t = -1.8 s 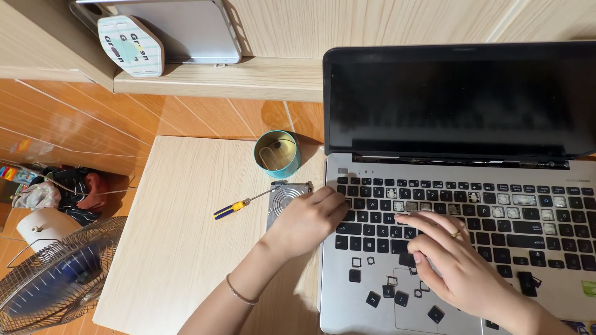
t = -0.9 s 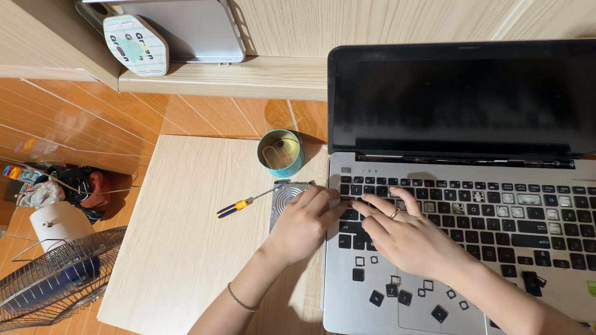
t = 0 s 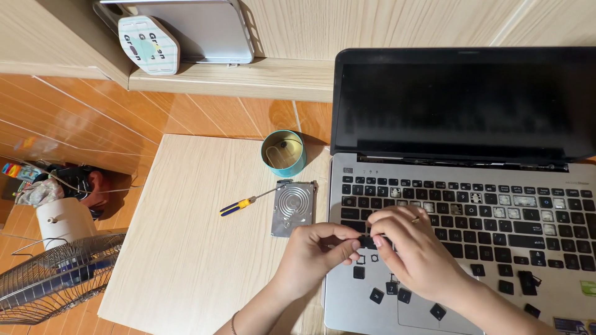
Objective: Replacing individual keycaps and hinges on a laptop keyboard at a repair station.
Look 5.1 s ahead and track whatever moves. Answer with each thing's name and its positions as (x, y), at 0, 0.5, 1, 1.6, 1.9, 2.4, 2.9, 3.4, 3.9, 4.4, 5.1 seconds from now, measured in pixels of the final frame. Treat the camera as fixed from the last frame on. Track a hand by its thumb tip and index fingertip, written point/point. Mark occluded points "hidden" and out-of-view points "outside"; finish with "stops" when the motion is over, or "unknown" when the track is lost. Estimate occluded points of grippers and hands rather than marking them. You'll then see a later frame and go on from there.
yellow and black screwdriver: (250, 200) (250, 200) (250, 200) (250, 200) (250, 200) (250, 200) (250, 200) (254, 200) (252, 202) (251, 221) (330, 184)
wide black keycap: (366, 241) (356, 202) (352, 199) (354, 203) (354, 202) (356, 203) (353, 199) stops
left hand: (355, 244)/(359, 239) (340, 206)/(344, 194) (315, 205)/(317, 196) (334, 226)/(349, 203) (337, 228)/(350, 206) (341, 232)/(352, 207) (264, 212)/(273, 188) (243, 217)/(249, 197) (244, 214)/(248, 199) (243, 231)/(250, 216) (337, 189)/(332, 183)
right hand: (374, 241)/(377, 233) (374, 211)/(373, 203) (365, 214)/(361, 205) (371, 220)/(363, 203) (372, 225)/(363, 204) (377, 230)/(365, 205) (380, 220)/(356, 197) (363, 210)/(363, 201) (376, 221)/(366, 207) (380, 202)/(353, 201) (377, 218)/(363, 195)

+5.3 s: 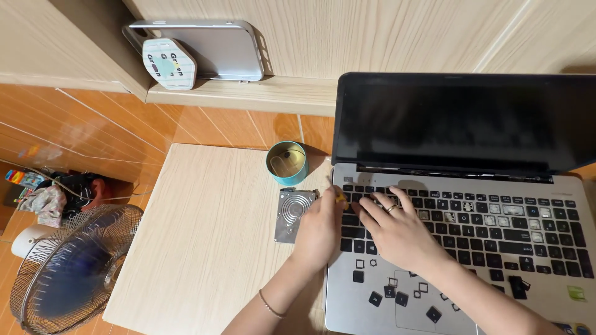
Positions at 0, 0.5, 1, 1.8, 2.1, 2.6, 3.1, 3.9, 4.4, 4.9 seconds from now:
yellow and black screwdriver: (337, 195) (310, 188) (288, 225) (311, 226) (306, 223) (313, 220) (335, 234) (270, 238) (283, 239) (283, 239)
wide black keycap: (351, 207) (348, 205) (347, 202) (360, 204) (356, 204) (361, 199) (377, 209) (444, 242) (438, 254) (418, 251)
small key hinge clip: hidden hidden hidden hidden hidden hidden (374, 224) (421, 250) (429, 256) hidden
left hand: (341, 204)/(336, 194) (322, 195)/(321, 187) (284, 231)/(289, 218) (311, 228)/(307, 224) (299, 221)/(303, 225) (307, 218)/(313, 220) (327, 232)/(332, 231) (265, 252)/(259, 234) (431, 272)/(434, 256) (409, 254)/(411, 245)
right hand: (376, 233)/(359, 209) (361, 213)/(355, 205) (354, 201)/(358, 197) (369, 204)/(372, 207) (361, 205)/(359, 203) (358, 196)/(355, 200) (385, 206)/(378, 218) (446, 245)/(440, 262) (447, 260)/(434, 259) (428, 248)/(431, 245)

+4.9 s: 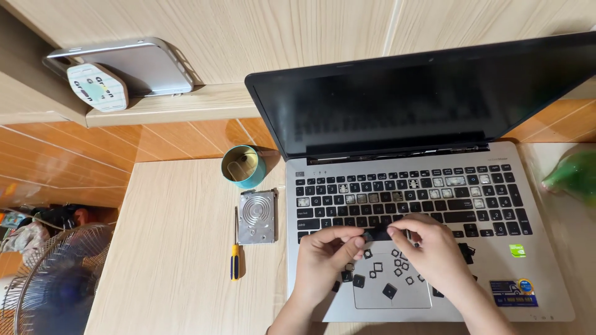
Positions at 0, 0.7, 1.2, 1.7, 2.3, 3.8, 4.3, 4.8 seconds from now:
wide black keycap: (369, 236) (374, 242) (370, 245) (371, 242) (366, 238) (356, 232) (352, 231) (382, 245)
left hand: (360, 241)/(362, 232) (372, 248)/(370, 246) (370, 250)/(365, 247) (371, 246)/(365, 245) (365, 240)/(363, 225) (349, 234)/(351, 220) (356, 232)/(355, 229) (380, 254)/(382, 247)
right hand: (388, 232)/(392, 229) (385, 252)/(381, 240) (380, 252)/(381, 240) (378, 250)/(381, 239) (378, 252)/(375, 232) (407, 223)/(406, 213) (405, 228)/(402, 217) (393, 243)/(387, 239)

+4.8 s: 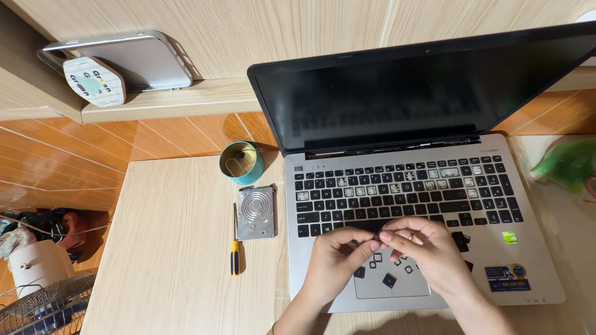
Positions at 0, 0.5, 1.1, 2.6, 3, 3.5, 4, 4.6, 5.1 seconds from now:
wide black keycap: (377, 238) (347, 222) (419, 242) (428, 255) (427, 254) (425, 256) (429, 257) (418, 238) (410, 232)
small key hinge clip: hidden hidden hidden hidden hidden hidden (407, 249) (399, 236) hidden
left hand: (375, 247)/(377, 240) (347, 227)/(347, 223) (408, 254)/(404, 248) (420, 271)/(406, 257) (416, 265)/(403, 255) (416, 265)/(401, 256) (405, 261)/(394, 251) (390, 241)/(388, 236) (404, 232)/(398, 224)
right hand: (388, 237)/(382, 233) (383, 234)/(382, 220) (428, 256)/(422, 225) (444, 278)/(433, 239) (443, 278)/(433, 244) (442, 279)/(433, 247) (450, 274)/(435, 244) (439, 224)/(402, 233) (423, 222)/(410, 223)

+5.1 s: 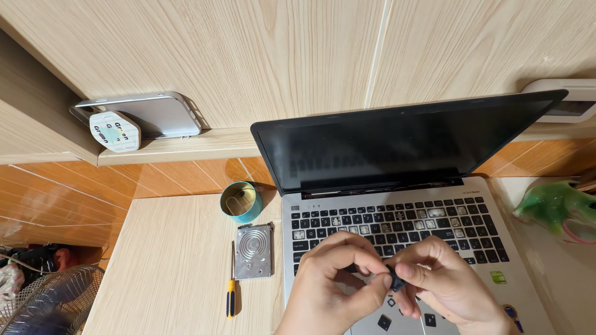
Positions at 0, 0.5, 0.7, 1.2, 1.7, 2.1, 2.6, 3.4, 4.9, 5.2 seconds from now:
wide black keycap: (396, 278) (394, 272) (391, 266) (392, 260) (392, 259) (396, 250) (409, 279) (426, 275) (436, 283) (430, 288)
small key hinge clip: hidden hidden hidden hidden hidden hidden hidden (413, 289) (402, 295) (420, 299)
left hand: (388, 282)/(383, 275) (385, 272)/(380, 268) (381, 268)/(377, 264) (380, 262)/(378, 259) (385, 261)/(381, 258) (392, 260)/(388, 250) (398, 281)/(397, 273) (402, 286)/(389, 280) (392, 289)/(396, 270) (411, 296)/(413, 286)
right hand: (408, 266)/(397, 266) (406, 279)/(385, 265) (400, 278)/(386, 279) (407, 268)/(397, 263) (407, 269)/(398, 271) (405, 259)/(404, 253) (425, 303)/(396, 259) (442, 299)/(421, 258) (437, 307)/(444, 273) (427, 313)/(439, 283)

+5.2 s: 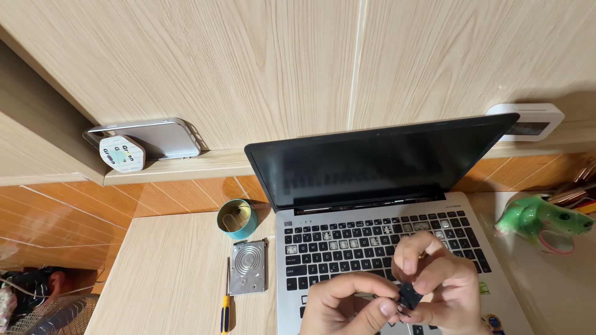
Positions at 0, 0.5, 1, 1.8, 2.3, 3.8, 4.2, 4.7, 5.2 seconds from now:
wide black keycap: (410, 296) (393, 294) (389, 273) (386, 276) (387, 280) (382, 288) (382, 288) (382, 283) (387, 267)
small key hinge clip: (400, 306) (377, 291) (355, 277) (376, 284) hidden hidden hidden hidden hidden
left hand: (392, 303)/(394, 294) (378, 300)/(373, 291) (349, 279)/(345, 257) (372, 286)/(367, 274) (377, 282)/(375, 276) (372, 291)/(368, 286) (369, 294)/(367, 289) (370, 288)/(368, 283) (383, 277)/(373, 260)
right hand: (408, 320)/(418, 290) (409, 284)/(402, 282) (402, 267)/(399, 268) (401, 273)/(402, 275) (399, 277)/(400, 279) (395, 295)/(391, 286) (396, 295)/(390, 284) (389, 295)/(388, 283) (402, 272)/(404, 265)

